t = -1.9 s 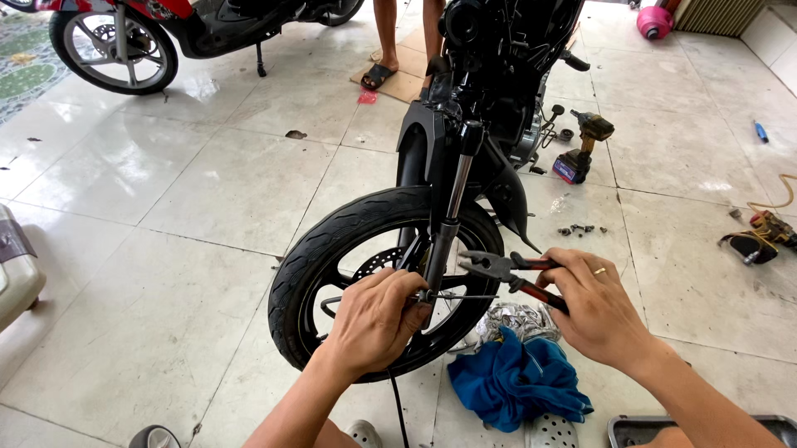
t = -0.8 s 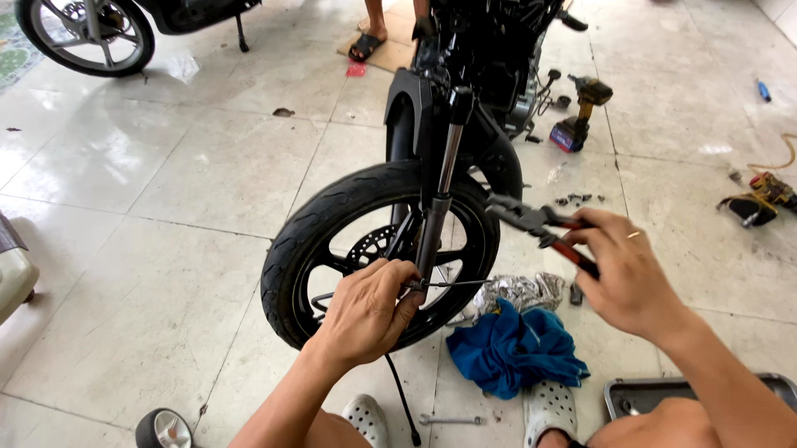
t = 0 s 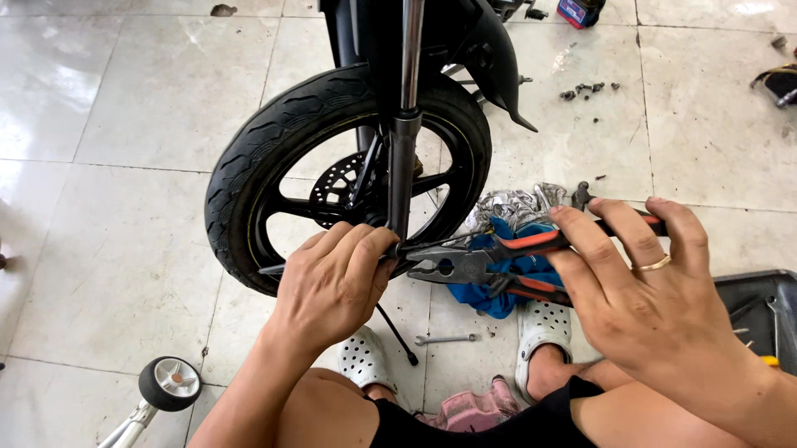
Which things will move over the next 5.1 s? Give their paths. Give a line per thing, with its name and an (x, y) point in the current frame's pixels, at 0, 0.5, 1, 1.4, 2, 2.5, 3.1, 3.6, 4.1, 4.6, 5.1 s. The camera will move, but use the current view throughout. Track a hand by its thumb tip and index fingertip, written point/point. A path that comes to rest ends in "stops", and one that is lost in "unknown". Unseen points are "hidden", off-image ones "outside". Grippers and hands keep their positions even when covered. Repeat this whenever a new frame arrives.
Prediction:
pliers with red and black handles: (501, 266) (495, 258) (492, 256) (491, 258) (496, 260) (497, 265) (498, 266) (498, 266) (499, 269) (513, 256) (522, 258)
black cable with metal end and inner wire: (396, 251) (407, 257) (406, 253) (407, 253) (411, 254) (419, 253) (421, 258) (420, 263) (422, 265) (422, 253) (429, 271)
left hand: (392, 251)/(389, 240) (391, 248)/(396, 251) (394, 244)/(401, 241) (397, 246)/(403, 237) (397, 245)/(406, 245) (405, 244)/(414, 243) (409, 254)/(416, 245) (409, 255)/(417, 249) (413, 257)/(421, 253) (413, 253)/(422, 241) (420, 271)/(434, 257)
right hand: (568, 244)/(567, 250) (561, 244)/(564, 237) (533, 303)/(558, 235) (551, 246)/(549, 236) (573, 265)/(549, 233) (573, 294)/(551, 252) (565, 272)/(530, 243) (551, 259)/(540, 256) (546, 256)/(547, 261) (553, 245)/(553, 242) (553, 237)/(567, 229)

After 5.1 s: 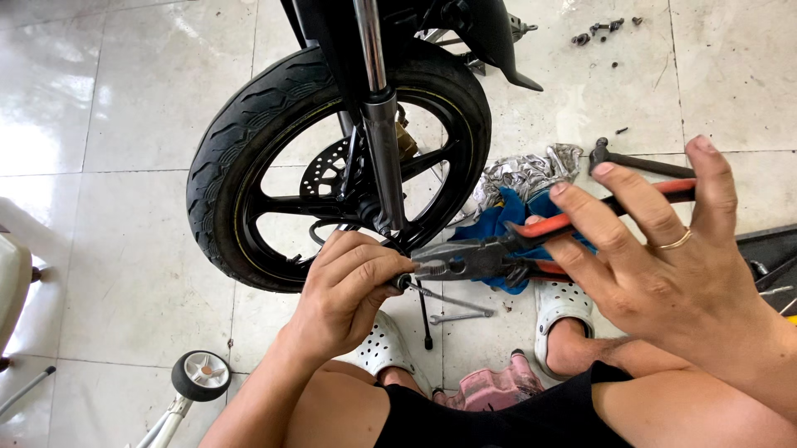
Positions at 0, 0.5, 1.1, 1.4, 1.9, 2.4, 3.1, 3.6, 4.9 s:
pliers with red and black handles: (511, 255) (500, 268) (497, 269) (506, 258) (503, 254) (498, 261) (506, 274) (506, 267) (501, 282)
black cable with metal end and inner wire: (403, 281) (399, 283) (389, 279) (395, 275) (389, 274) (391, 280) (408, 292) (426, 289) (407, 307)
left hand: (391, 283)/(410, 263) (410, 304)/(411, 260) (422, 308)/(388, 266) (431, 300)/(390, 261) (424, 306)/(385, 262) (424, 304)/(379, 266) (443, 309)/(390, 285) (464, 299)/(407, 288) (407, 314)/(414, 270)
right hand: (544, 229)/(559, 219) (545, 238)/(552, 236) (572, 249)/(509, 230) (564, 247)/(561, 247) (560, 257)/(537, 237) (549, 255)/(537, 246) (552, 257)/(502, 227) (553, 255)/(519, 226) (526, 260)/(510, 224)

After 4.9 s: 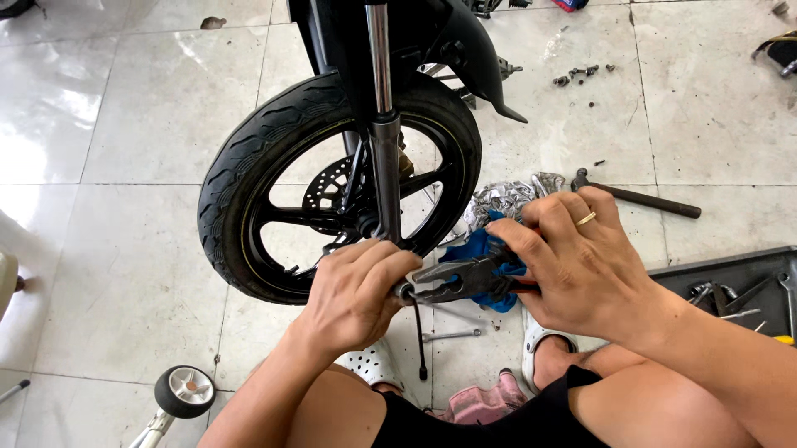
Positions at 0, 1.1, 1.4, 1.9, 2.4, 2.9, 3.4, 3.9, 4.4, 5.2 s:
pliers with red and black handles: (488, 276) (496, 275) (485, 268) (485, 238) (541, 267) (571, 283) (553, 281) (562, 275) (570, 275) (570, 275)
black cable with metal end and inner wire: (406, 291) (416, 295) (424, 289) (403, 274) (416, 227) (445, 244) (495, 259) (469, 301) (567, 301) (456, 265)
left hand: (406, 295)/(413, 260) (416, 308)/(421, 273) (439, 298)/(417, 271) (403, 278)/(401, 261) (406, 235)/(424, 210) (447, 239)/(452, 237) (498, 263)/(493, 271) (468, 306)/(477, 305) (557, 291)/(563, 289) (537, 247)/(535, 250)
right hand: (511, 258)/(497, 224) (528, 260)/(509, 228) (516, 256)/(515, 231) (541, 252)/(530, 214) unknown

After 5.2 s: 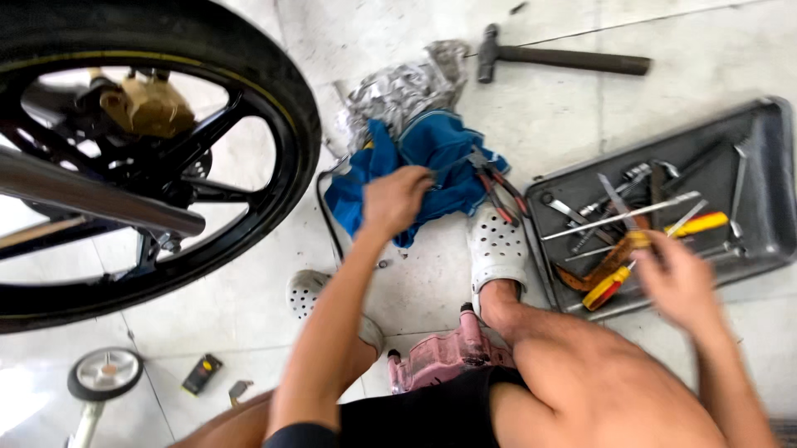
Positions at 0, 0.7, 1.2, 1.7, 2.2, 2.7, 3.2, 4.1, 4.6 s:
black cable with metal end and inner wire: (330, 224) (356, 192) (358, 187) (357, 187) (361, 181) (374, 205) (253, 298) (301, 230) (429, 222)
blue cloth: (417, 168) (417, 168) (417, 168) (417, 168) (417, 168) (417, 168) (422, 168) (509, 145) (567, 130)
small yellow-handled screwdriver: (629, 221) (480, 196) (481, 199) (470, 195) (492, 201) (426, 207) (461, 158) (481, 177) (519, 175)
left hand: (430, 179)/(433, 179) (449, 199)/(447, 195) (449, 200)/(448, 196) (451, 200)/(446, 205) (455, 194)/(448, 194) (379, 213)/(363, 206) (258, 285)/(247, 277) (369, 201)/(366, 194) (419, 230)/(418, 226)
right hand: (637, 254)/(642, 236) (492, 210)/(486, 201) (495, 213)/(487, 209) (477, 203)/(476, 202) (503, 213)/(497, 210) (436, 227)/(442, 204) (478, 158)/(473, 160) (490, 188)/(492, 185) (513, 193)/(520, 181)

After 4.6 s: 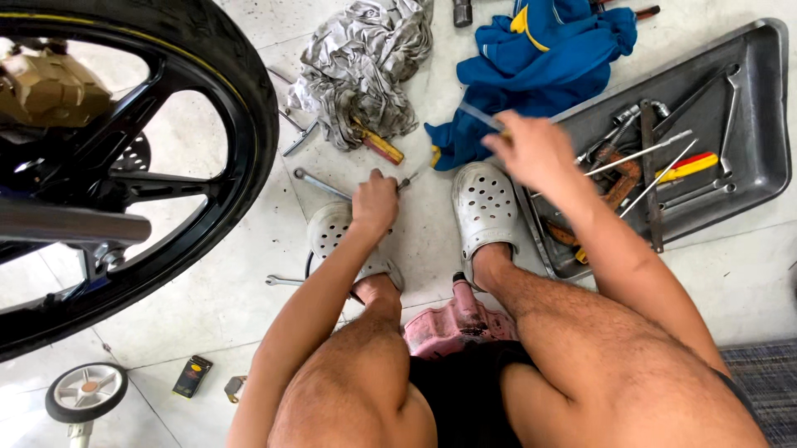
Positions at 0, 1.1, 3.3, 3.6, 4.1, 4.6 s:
black cable with metal end and inner wire: (401, 185) (409, 175) (389, 190) (296, 248) (301, 240) (301, 240)
ball-peen hammer: (462, 12) (462, 12) (517, 62) (516, 129) (510, 165) (539, 162)
small yellow-handled screwdriver: (491, 122) (431, 159) (391, 191) (368, 170) (312, 119) (369, 171)
left hand: (391, 196)/(390, 192) (401, 211)/(388, 209) (377, 206)/(378, 201) (379, 204)/(378, 211) (326, 126)/(337, 120) (372, 181)/(379, 158)
right hand: (486, 142)/(493, 128) (432, 174)/(429, 150) (499, 70)/(512, 64) (512, 143)/(524, 127) (503, 187)/(508, 155) (519, 191)/(522, 176)

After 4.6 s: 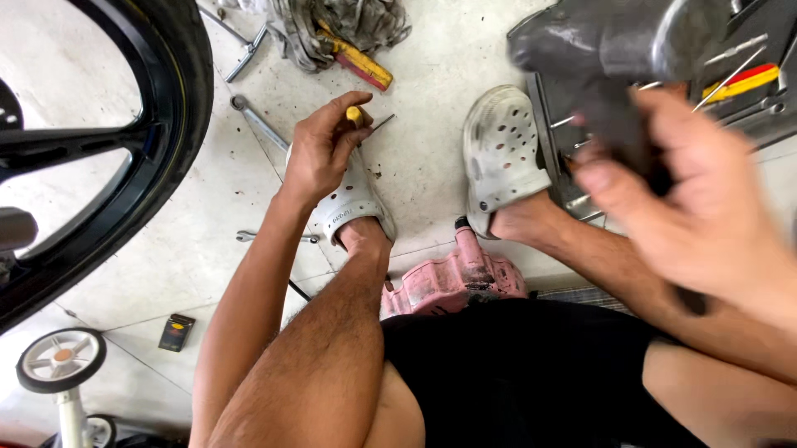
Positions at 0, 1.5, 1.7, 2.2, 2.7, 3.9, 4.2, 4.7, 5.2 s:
black cable with metal end and inner wire: (374, 128) (374, 128) (374, 128) (374, 128) (374, 128) (374, 128) (270, 210) (347, 104) (265, 146)
ball-peen hammer: (623, 131) (480, 149) (478, 143) (457, 145) (484, 138) (421, 94) stops
small yellow-handled screwdriver: (355, 116) (383, 120) (395, 123) (384, 119) (388, 133) (346, 116) (386, 156) (417, 125) (381, 157)
left hand: (359, 129)/(368, 98) (397, 134)/(384, 120) (400, 133)/(386, 121) (395, 130)/(381, 118) (397, 143)/(385, 132) (375, 127)/(359, 115) (375, 152)/(371, 149) (332, 116)/(331, 118) (317, 148)/(320, 126)
right hand: (583, 171)/(585, 144) (458, 161)/(464, 146) (473, 150)/(472, 139) (463, 156)/(460, 146) (474, 161)/(472, 137) (388, 113)/(374, 113) (380, 139)/(373, 143) (421, 138)/(413, 114) (390, 171)/(374, 153)

